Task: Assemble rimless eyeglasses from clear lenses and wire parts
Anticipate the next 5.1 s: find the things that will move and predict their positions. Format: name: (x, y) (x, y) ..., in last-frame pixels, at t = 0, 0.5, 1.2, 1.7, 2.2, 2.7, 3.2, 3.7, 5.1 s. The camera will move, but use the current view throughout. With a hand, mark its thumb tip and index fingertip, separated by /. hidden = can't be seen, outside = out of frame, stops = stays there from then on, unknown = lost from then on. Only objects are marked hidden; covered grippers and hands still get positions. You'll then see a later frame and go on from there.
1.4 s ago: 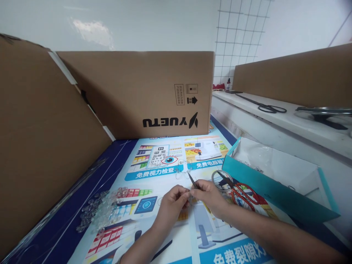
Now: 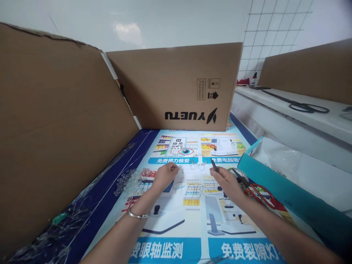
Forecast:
small dark needle-nose pliers: (215, 166) (209, 173) (207, 177) (205, 179) (202, 184) (205, 181) (203, 185) stops
thin bent wire piece: (179, 187) (179, 187) (179, 186) (186, 180) (190, 183) (196, 181) (193, 185) stops
left hand: (178, 168)/(178, 170) (173, 180)/(172, 181) (175, 185)/(176, 187) (188, 175)/(187, 177) (191, 180)/(189, 182) (195, 175)/(194, 176) (198, 179)/(194, 180) (194, 175)/(191, 179) (194, 175)/(190, 179)
right hand: (214, 172)/(211, 172) (209, 177)/(207, 177) (207, 182)/(205, 179) (207, 183)/(208, 178) (208, 186)/(206, 180) (213, 180)/(207, 177) (211, 183)/(206, 180) stops

